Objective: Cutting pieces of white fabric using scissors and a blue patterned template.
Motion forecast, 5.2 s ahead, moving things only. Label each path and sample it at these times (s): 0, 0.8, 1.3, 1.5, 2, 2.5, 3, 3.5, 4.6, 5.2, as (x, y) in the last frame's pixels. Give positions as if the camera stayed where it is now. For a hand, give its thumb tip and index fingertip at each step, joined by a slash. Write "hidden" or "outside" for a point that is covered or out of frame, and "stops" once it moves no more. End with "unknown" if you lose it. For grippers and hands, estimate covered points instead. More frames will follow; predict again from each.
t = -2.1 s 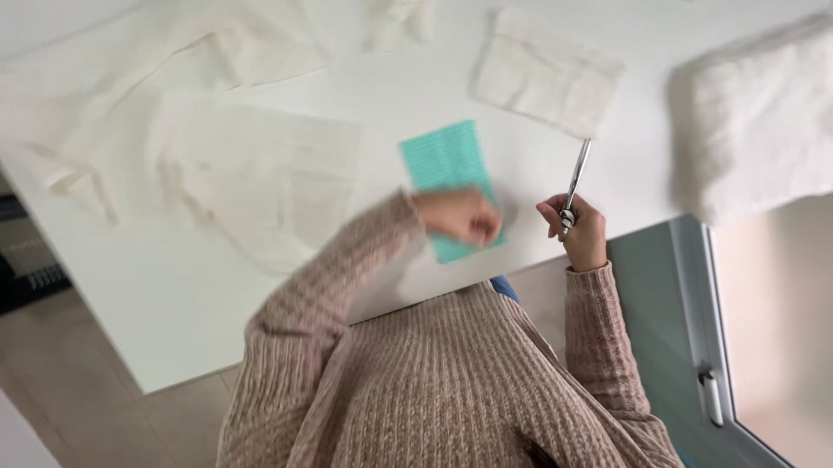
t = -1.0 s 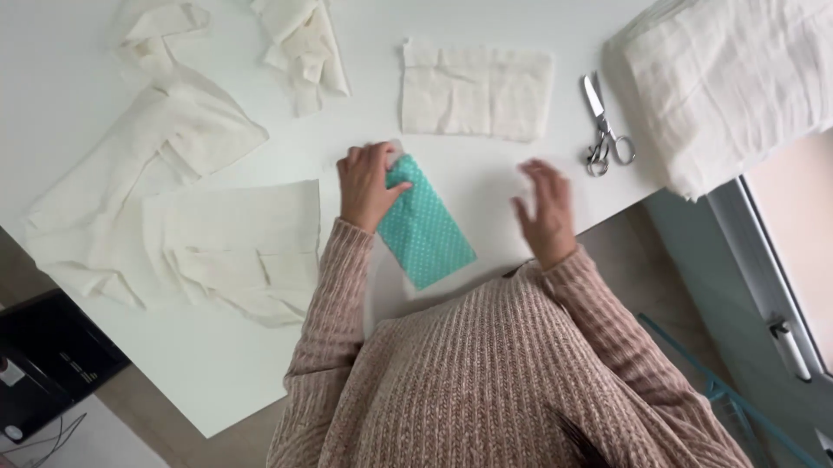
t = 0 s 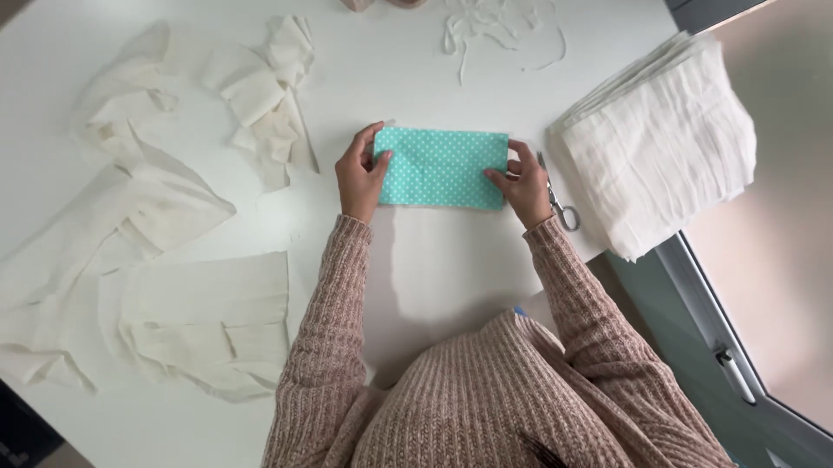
turquoise polka-dot template: (441, 168) (444, 157) (443, 152) (444, 152) (449, 153) (449, 153) (423, 148) (334, 243) (379, 255) (379, 255)
metal scissors: (553, 199) (553, 199) (553, 199) (553, 199) (553, 199) (553, 199) (547, 179) (518, 188) (338, 322) (408, 273)
long white fabric strip: (130, 260) (130, 260) (130, 260) (130, 260) (130, 260) (130, 260) (130, 260) (130, 260) (151, 282) (134, 311)
left hand: (388, 151)/(378, 123) (482, 196)/(490, 182) (493, 197)/(500, 184) (493, 196)/(502, 182) (495, 198)/(505, 185) (497, 196)/(504, 185) (388, 163)/(389, 157) (388, 268)/(392, 258) (190, 312)/(182, 316) (355, 341)/(361, 317)
right hand: (486, 172)/(504, 140) (500, 208)/(521, 164) (500, 205)/(515, 162) (501, 201)/(518, 163) (501, 197)/(522, 165) (502, 196)/(522, 164) (522, 199)/(545, 177) (545, 199)/(551, 200) (361, 319)/(354, 329) (420, 282)/(404, 281)

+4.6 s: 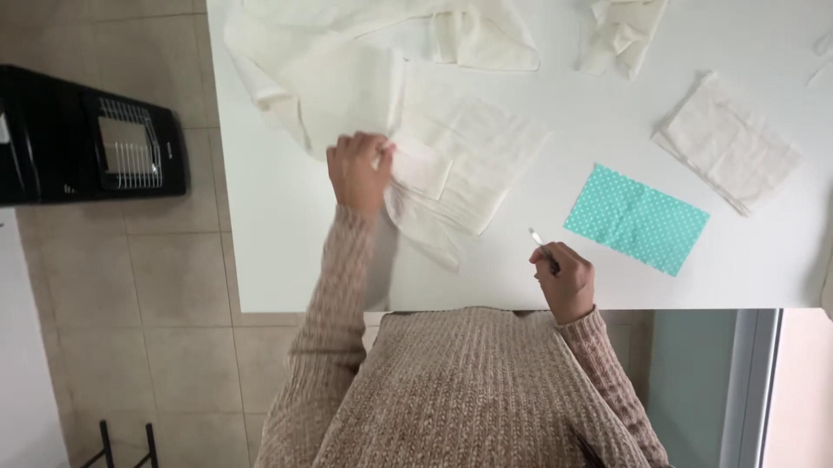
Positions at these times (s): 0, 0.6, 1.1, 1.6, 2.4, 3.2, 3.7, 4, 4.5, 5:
turquoise polka-dot template: (636, 218) (636, 218) (636, 218) (694, 247) (635, 234) (582, 199) (603, 197) (595, 182) (593, 172) (591, 172)
metal scissors: (544, 251) (626, 251) (686, 262) (736, 269) (672, 256) (608, 228) (628, 215) (615, 209) (623, 206) (624, 204)
long white fabric strip: (384, 104) (394, 123) (387, 126) (394, 155) (414, 153) stops
left hand: (395, 153)/(388, 151) (548, 277)/(563, 260) (538, 272)/(560, 241) (577, 321)/(607, 292) (537, 224)/(540, 167) (511, 196)/(501, 148) (523, 194)/(537, 172) (512, 184)/(528, 149) stops
right hand: (545, 260)/(536, 265) (610, 264)/(597, 254) (692, 270)/(691, 254) (715, 260)/(744, 269) (612, 233)/(642, 197) (581, 241)/(611, 233) (604, 225)/(619, 208) (597, 216)/(622, 196) (595, 221)/(626, 205) (597, 220)/(627, 205)

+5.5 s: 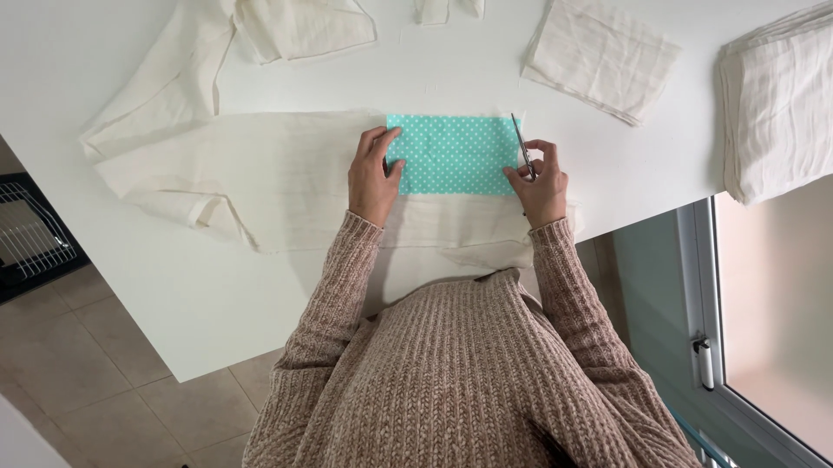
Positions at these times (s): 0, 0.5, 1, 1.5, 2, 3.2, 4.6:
turquoise polka-dot template: (453, 155) (453, 154) (453, 157) (447, 156) (501, 161) stops
metal scissors: (523, 151) (524, 149) (527, 150) (575, 151) (622, 197) (645, 165) (609, 146)
left hand: (402, 163)/(401, 129) (403, 160)/(398, 130) (404, 161)/(397, 131) (471, 167)/(484, 152) (508, 187)/(524, 156) (591, 223)/(601, 205) (598, 212)/(607, 198)
right hand: (506, 171)/(527, 147) (507, 170)/(529, 145) (510, 170)/(531, 146) (575, 148)/(578, 140) (616, 217)/(618, 195) (658, 190)/(667, 177) (624, 173)/(630, 158)

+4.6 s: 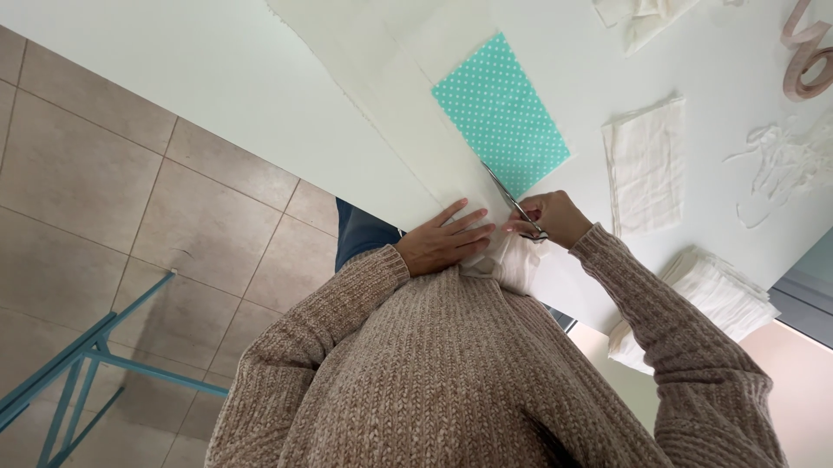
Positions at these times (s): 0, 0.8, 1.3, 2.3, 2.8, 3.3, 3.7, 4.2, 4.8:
metal scissors: (514, 204) (507, 186) (506, 180) (489, 153) (484, 142) (551, 186) (497, 247) (481, 244) (540, 236)
long white fabric strip: (384, 72) (384, 72) (384, 72) (384, 72) (384, 72) (384, 72) (383, 24) (474, 42) (450, 21)
left hand: (473, 244)/(489, 239) (481, 247)/(490, 239) (485, 251)/(490, 243) (482, 250)/(491, 246) (484, 255)/(490, 250) (467, 241)/(474, 240) (467, 254)/(475, 218) (442, 170)/(447, 152) (382, 40)/outside
right hand: (508, 232)/(517, 225) (501, 215)/(509, 208) (498, 209)/(508, 205) (480, 183)/(492, 181) (474, 174)/(487, 174) (530, 220)/(544, 203) (473, 249)/(488, 251) (450, 251)/(469, 231) (521, 232)/(539, 235)

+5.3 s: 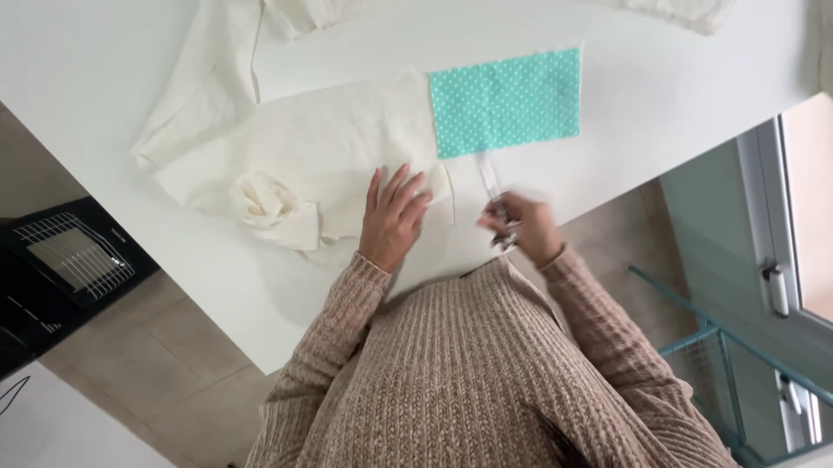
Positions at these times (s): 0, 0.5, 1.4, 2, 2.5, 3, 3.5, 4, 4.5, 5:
turquoise polka-dot template: (505, 103) (505, 103) (505, 103) (505, 103) (505, 103) (505, 103) (505, 103) (505, 103) (505, 103) (484, 106)
metal scissors: (497, 204) (466, 204) (461, 192) (460, 177) (458, 157) (458, 150) (458, 143) (460, 125) (474, 120) (534, 149)
left hand: (427, 199)/(429, 191) (416, 196)/(423, 193) (418, 198)/(424, 195) (419, 198)/(423, 194) (418, 198)/(423, 196) (420, 201)/(426, 198) (423, 204)/(429, 202) (425, 207)/(431, 204) (423, 204)/(428, 198) (483, 174)/(475, 132)
right hand: (485, 214)/(492, 203) (449, 217)/(457, 227) (444, 205)/(452, 220) (442, 192)/(449, 208) (439, 173)/(447, 191) (439, 167)/(447, 184) (438, 157)/(447, 175) (439, 142)/(448, 161) (450, 137)/(460, 138) (519, 163)/(529, 145)

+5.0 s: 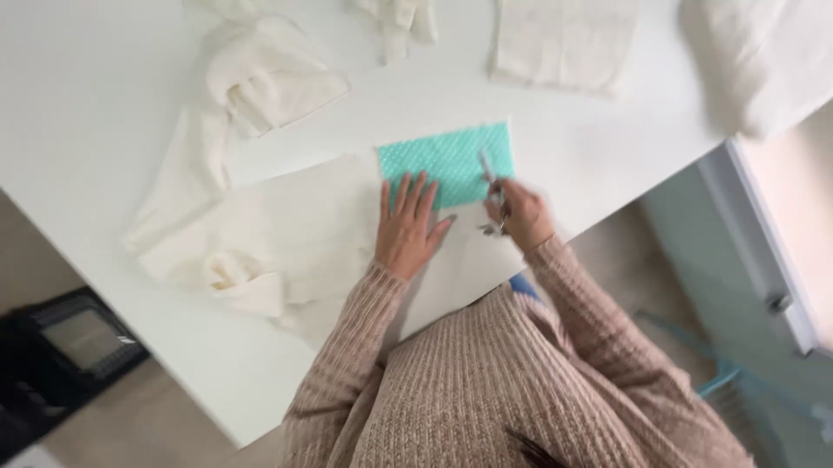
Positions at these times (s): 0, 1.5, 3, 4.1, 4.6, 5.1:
turquoise polka-dot template: (445, 165) (380, 212) stops
metal scissors: (495, 195) (511, 252) (504, 241) (484, 225) (480, 219) (472, 212)
left hand: (451, 223)/(437, 188) (449, 236)/(444, 209) (451, 236)/(443, 205) stops
right hand: (484, 209)/(489, 192) (504, 276)/(512, 270) (492, 266)/(501, 261) (474, 251)/(485, 247) (470, 245)/(483, 242) (464, 241)/(481, 242)

